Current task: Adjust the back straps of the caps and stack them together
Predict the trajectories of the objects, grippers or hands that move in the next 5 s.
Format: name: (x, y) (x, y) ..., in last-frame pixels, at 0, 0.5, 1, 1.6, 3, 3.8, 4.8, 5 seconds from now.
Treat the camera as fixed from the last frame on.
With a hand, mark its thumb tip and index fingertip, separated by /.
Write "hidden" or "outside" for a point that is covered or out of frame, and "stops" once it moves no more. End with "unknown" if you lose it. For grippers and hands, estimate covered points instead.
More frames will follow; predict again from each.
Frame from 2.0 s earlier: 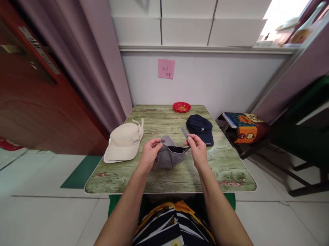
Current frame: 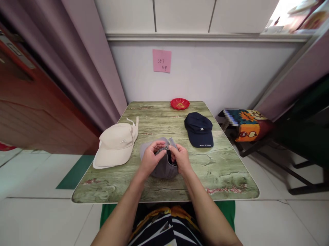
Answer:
left hand: (166, 150)/(165, 144) (165, 151)/(166, 147) (164, 151)/(165, 146) (167, 152)/(165, 146) (167, 154)/(166, 148) (163, 150)/(161, 148) (157, 150)/(155, 150) (155, 150)/(153, 150)
right hand: (169, 146)/(171, 150) (167, 147)/(168, 151) (175, 143)/(172, 140) (169, 147)/(170, 149) (166, 149)/(167, 151) (165, 153)/(164, 149) stops

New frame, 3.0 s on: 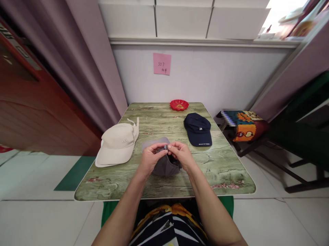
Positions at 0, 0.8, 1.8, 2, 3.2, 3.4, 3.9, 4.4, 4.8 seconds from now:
left hand: (168, 151)/(167, 145) (165, 147)/(162, 145) (158, 147)/(156, 148) (157, 147)/(155, 147) (168, 155)/(166, 148) (170, 153)/(166, 148) (168, 150)/(165, 151) stops
right hand: (167, 146)/(168, 149) (166, 150)/(165, 147) (164, 151)/(163, 145) (164, 150)/(164, 145) (168, 150)/(164, 147) (168, 150)/(166, 147) (172, 146)/(169, 148) (171, 147)/(169, 148) (170, 149)/(172, 154)

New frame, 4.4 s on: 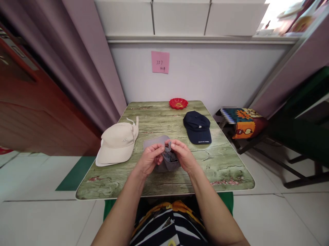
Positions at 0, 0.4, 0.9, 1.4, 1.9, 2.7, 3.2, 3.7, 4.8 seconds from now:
left hand: (166, 148)/(163, 150) (167, 149)/(164, 151) (168, 151)/(166, 150) (168, 151)/(166, 149) (169, 152)/(167, 149) (170, 152)/(165, 147) (172, 153)/(163, 149) (172, 151)/(168, 150) (164, 151)/(159, 151)
right hand: (171, 145)/(169, 146) (170, 147)/(172, 152) (172, 146)/(173, 151) (170, 149)/(173, 151) (170, 149)/(174, 153) (170, 151)/(174, 154) (171, 152)/(174, 154) (171, 150)/(173, 151) (167, 154)/(166, 148)

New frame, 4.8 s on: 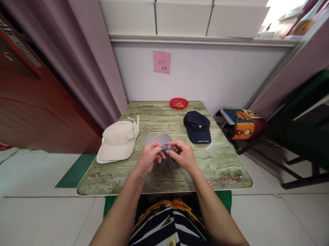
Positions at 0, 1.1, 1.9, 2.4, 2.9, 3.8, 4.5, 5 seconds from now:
gray baseball cap with white lettering: (165, 155) (167, 150) (170, 138) (171, 137) (170, 138) (169, 143) (169, 150) (170, 151)
left hand: (164, 149)/(160, 148) (165, 141)/(163, 144) (165, 133)/(163, 137) (166, 134)/(161, 134) (166, 134)/(161, 137) (162, 142)/(162, 142) (166, 150)/(163, 152) (169, 156)/(168, 150)
right hand: (168, 151)/(167, 146) (171, 143)/(170, 141) (168, 138)/(169, 138) (165, 139)/(165, 133) (165, 138)/(164, 134) (175, 142)/(171, 139) (172, 149)/(172, 148) (174, 150)/(172, 152)

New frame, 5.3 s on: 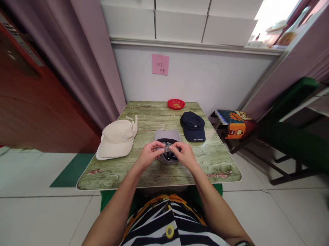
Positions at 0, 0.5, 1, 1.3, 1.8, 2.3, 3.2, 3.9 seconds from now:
left hand: (166, 150)/(165, 148) (169, 152)/(167, 150) (167, 152)/(165, 150) (167, 151)/(166, 148) (169, 155)/(166, 155) (153, 151)/(162, 144) (167, 150)/(167, 145) (169, 151)/(166, 149)

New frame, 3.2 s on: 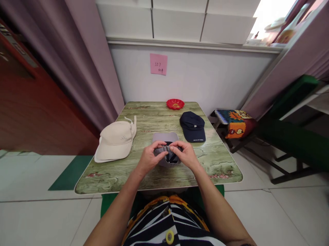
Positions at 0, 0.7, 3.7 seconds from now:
gray baseball cap with white lettering: (167, 150) (166, 150) (155, 156)
right hand: (171, 148)/(170, 148) (172, 146)/(172, 149) (180, 141)/(168, 139)

